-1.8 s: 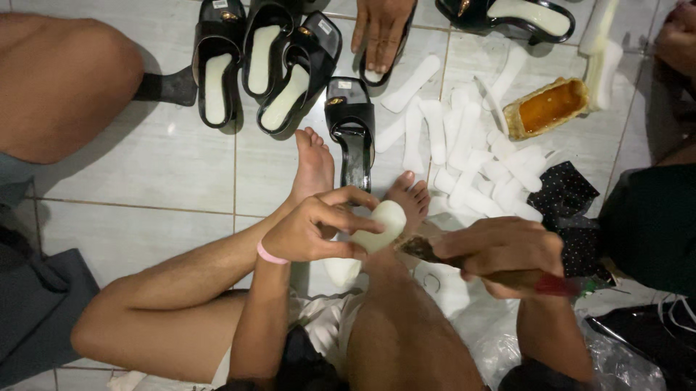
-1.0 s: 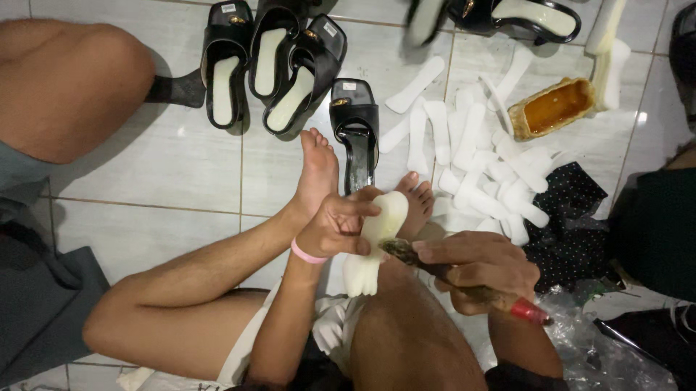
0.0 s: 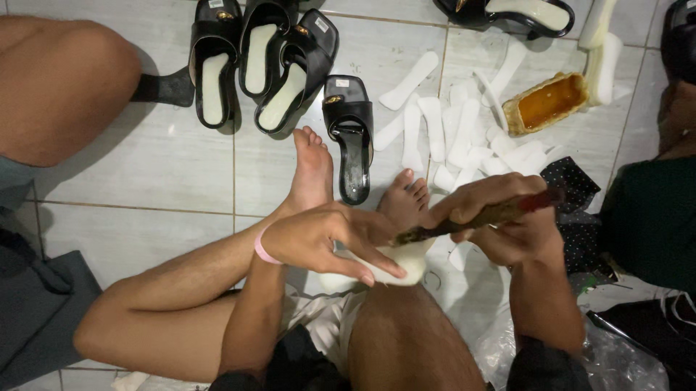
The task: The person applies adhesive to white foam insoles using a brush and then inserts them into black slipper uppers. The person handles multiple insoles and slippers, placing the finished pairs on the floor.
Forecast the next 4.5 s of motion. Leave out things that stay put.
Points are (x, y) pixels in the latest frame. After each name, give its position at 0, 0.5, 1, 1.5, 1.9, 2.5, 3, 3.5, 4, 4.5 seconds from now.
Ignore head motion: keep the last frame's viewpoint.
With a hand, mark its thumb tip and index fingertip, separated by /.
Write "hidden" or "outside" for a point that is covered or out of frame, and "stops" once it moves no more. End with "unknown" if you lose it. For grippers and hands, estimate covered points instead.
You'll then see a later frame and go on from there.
glue brush with red-tipped handle: (478, 217) (507, 297) (502, 279) (513, 264) (504, 296) (518, 270) (488, 224) (474, 279) (587, 147) (571, 135)
stack of white foam insoles: (375, 266) (370, 262) (367, 254) (376, 256) (373, 258) (365, 269) (360, 268) (361, 256) (313, 211) (291, 203)
left hand: (370, 288)/(397, 272) (361, 279)/(381, 261) (359, 268)/(374, 244) (369, 275)/(385, 252) (367, 273)/(384, 258) (362, 284)/(380, 280) (360, 287)/(377, 272) (357, 270)/(371, 252) (315, 215)/(305, 170) (294, 212)/(239, 154)
right hand: (455, 222)/(462, 205) (485, 312)/(499, 305) (477, 292)/(479, 270) (514, 297)/(483, 268) (482, 287)/(510, 282) (493, 275)/(500, 270) (471, 224)/(483, 212) (468, 295)/(473, 283) (594, 141)/(652, 131) (578, 113)/(624, 121)

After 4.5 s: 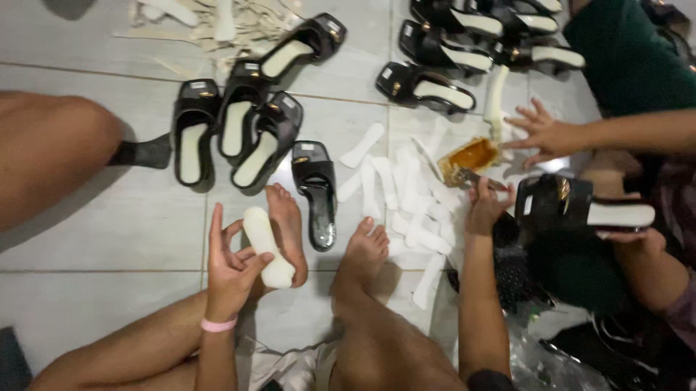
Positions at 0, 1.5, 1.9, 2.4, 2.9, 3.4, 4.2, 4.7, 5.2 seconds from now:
glue brush with red-tipped handle: (485, 182) (450, 198) (483, 203) (475, 205) (465, 191) stops
stack of white foam insoles: (266, 248) (257, 246) (244, 250) (264, 246) (314, 232) (321, 241) (309, 245) stops
left hand: (269, 256)/(219, 206) (260, 246)/(246, 231) (249, 253)/(234, 237) (272, 249)/(258, 234) (319, 237)/(303, 222) (324, 262)/(310, 233) (302, 252)/(289, 219) (304, 260)/(288, 222) (306, 260)/(291, 226)
right hand: (488, 167)/(520, 172) (458, 196)/(463, 190) (487, 204)/(494, 200) (470, 204)/(493, 192) (339, 246)/(356, 212) (329, 247)/(342, 215) (324, 252)/(332, 219) stops

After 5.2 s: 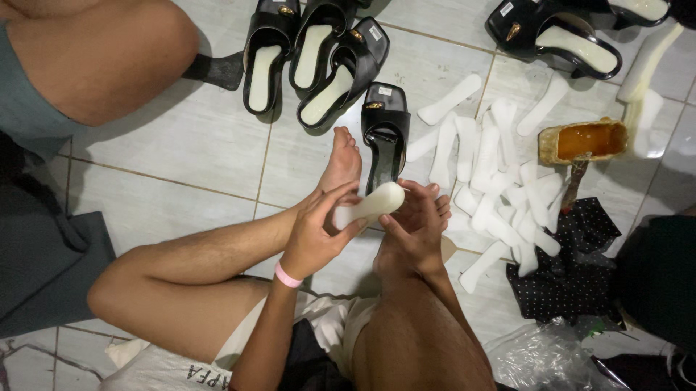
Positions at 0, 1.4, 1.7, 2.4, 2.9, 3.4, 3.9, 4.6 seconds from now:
stack of white foam insoles: (368, 206) (316, 184) (249, 176) (267, 180) (265, 185) stops
single white foam insole: hidden (410, 201) (447, 188) (408, 185) (374, 174) (380, 173) (386, 167) (394, 176)
left hand: (365, 223)/(356, 184) (290, 186)/(274, 157) (223, 186)/(202, 176) (261, 194)/(248, 176) (372, 223)/(361, 186) (377, 209)/(367, 182) (365, 197)/(356, 170) (384, 200)/(374, 179)
right hand: (383, 218)/(401, 182) (416, 210)/(447, 179) (449, 203)/(469, 187) (403, 202)/(409, 194) (388, 217)/(378, 208) (397, 193)/(409, 166) (391, 183)/(407, 164) (405, 193)/(415, 166)

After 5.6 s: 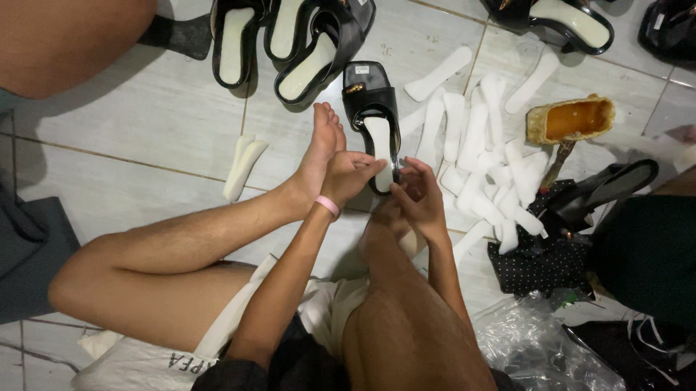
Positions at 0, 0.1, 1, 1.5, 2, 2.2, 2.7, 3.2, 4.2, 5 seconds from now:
left hand: (385, 163)/(379, 165) (385, 162)/(379, 166) (386, 163)/(380, 168) (388, 165)/(377, 161) (387, 166)/(371, 140) (385, 166)/(376, 140) (384, 163)/(377, 141) (379, 157)/(367, 132) (384, 156)/(366, 136) (385, 122)/(378, 136)
right hand: (391, 187)/(405, 158) (390, 187)/(405, 158) (388, 187)/(403, 157) (389, 187)/(404, 159) (390, 187)/(393, 164) (390, 188)/(391, 164) (388, 186)/(389, 163) (388, 185)/(390, 162) (382, 186)/(409, 154) (382, 178)/(395, 157)

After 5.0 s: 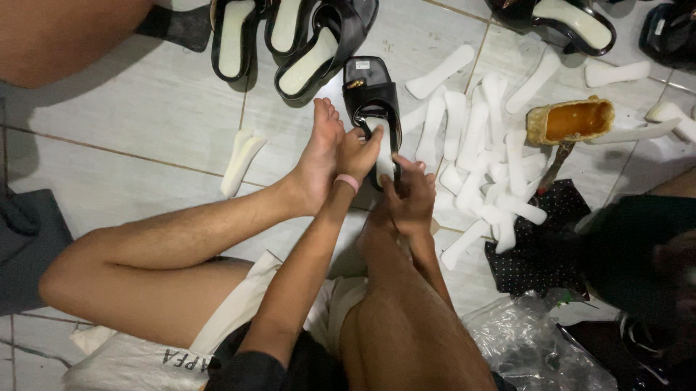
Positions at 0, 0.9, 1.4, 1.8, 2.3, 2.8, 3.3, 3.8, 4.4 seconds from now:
left hand: (386, 119)/(378, 133) (386, 114)/(376, 137) (393, 127)/(383, 138) (396, 138)/(388, 138) (393, 124)/(383, 141) (393, 123)/(383, 145) (389, 114)/(378, 142) stops
right hand: (381, 176)/(395, 154) (381, 175)/(379, 155) (392, 172)/(395, 145) (381, 171)/(410, 130) (383, 171)/(407, 131) (392, 159)/(412, 129) (376, 168)/(403, 130) (374, 169)/(398, 128) (372, 175)/(401, 132)

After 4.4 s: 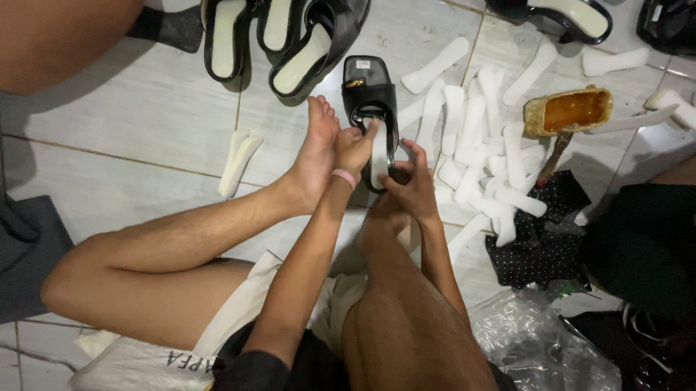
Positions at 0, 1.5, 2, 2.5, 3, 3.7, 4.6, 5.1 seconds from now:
single white foam insole: (378, 152) (354, 122) (354, 122) (354, 122) (354, 122) hidden hidden hidden
left hand: (385, 110)/(373, 141) (396, 168)/(398, 161) (364, 167)/(368, 144) outside outside outside outside outside
right hand: (371, 171)/(400, 126) (401, 179)/(407, 168) (442, 269)/(452, 256) (435, 175)/(450, 165) (486, 122)/(504, 121) (531, 170)/(552, 165) outside outside

